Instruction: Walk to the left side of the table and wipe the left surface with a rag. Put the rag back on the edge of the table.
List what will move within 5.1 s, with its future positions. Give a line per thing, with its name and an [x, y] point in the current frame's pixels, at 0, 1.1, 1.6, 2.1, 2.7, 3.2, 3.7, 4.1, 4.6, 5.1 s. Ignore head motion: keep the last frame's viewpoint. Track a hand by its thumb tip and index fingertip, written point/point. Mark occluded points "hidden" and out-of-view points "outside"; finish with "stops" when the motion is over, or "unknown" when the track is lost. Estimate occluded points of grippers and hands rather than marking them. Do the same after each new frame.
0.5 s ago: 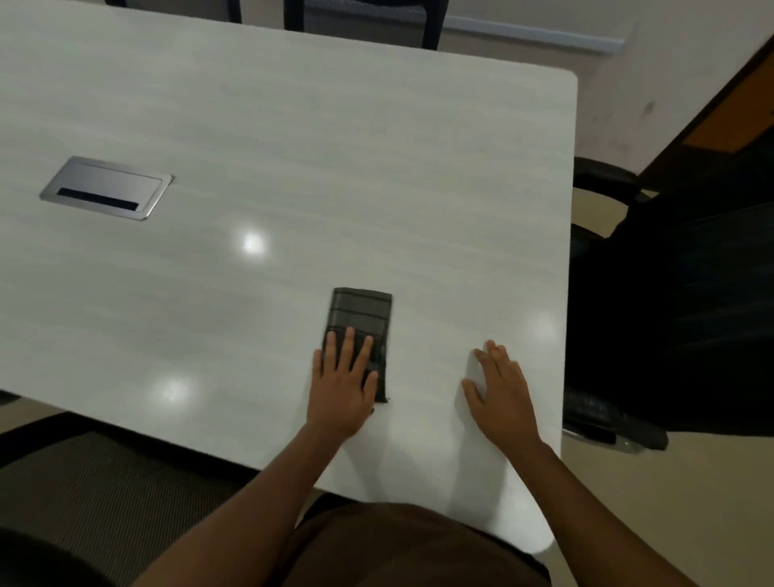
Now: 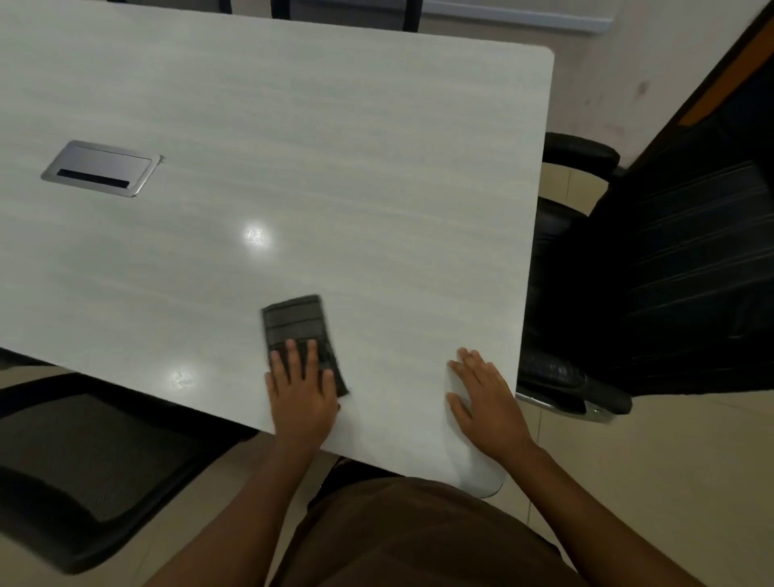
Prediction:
dark plaid rag: [302, 344] [476, 251] [458, 371] [403, 329] [393, 386] [465, 459] [439, 429] [471, 323] [464, 440] [618, 558]
left hand: [329, 374]/[312, 348] [450, 273]/[465, 262] [425, 395]/[451, 376] [406, 363]/[407, 331] [386, 425]/[398, 390] [428, 488]/[460, 463] [398, 451]/[432, 434] [469, 365]/[478, 329] [418, 493]/[461, 459] [619, 534]/[606, 526]
right hand: [452, 392]/[453, 360] [465, 427]/[477, 397] [469, 455]/[484, 419] [474, 470]/[485, 429] [474, 478]/[486, 439] [523, 543]/[546, 513] [488, 510]/[514, 489] [487, 508]/[516, 489] [537, 557]/[564, 538] outside

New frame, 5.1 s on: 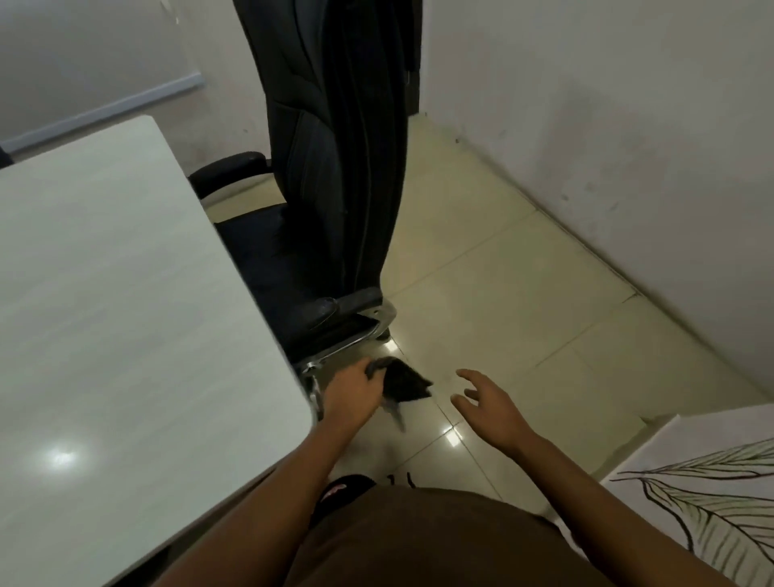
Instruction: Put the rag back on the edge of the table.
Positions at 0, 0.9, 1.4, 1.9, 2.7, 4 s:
dark plaid rag: [398, 380] [568, 151] [541, 76] [466, 12] outside [120, 113]
left hand: [383, 366]/[383, 370] [563, 127]/[576, 139] [537, 79]/[533, 68] [458, 13]/[453, 3] outside [140, 115]/[126, 123]
right hand: [453, 394]/[457, 369] [599, 143]/[607, 139] [556, 79]/[553, 64] [478, 12]/[477, 7] outside [135, 100]/[114, 110]

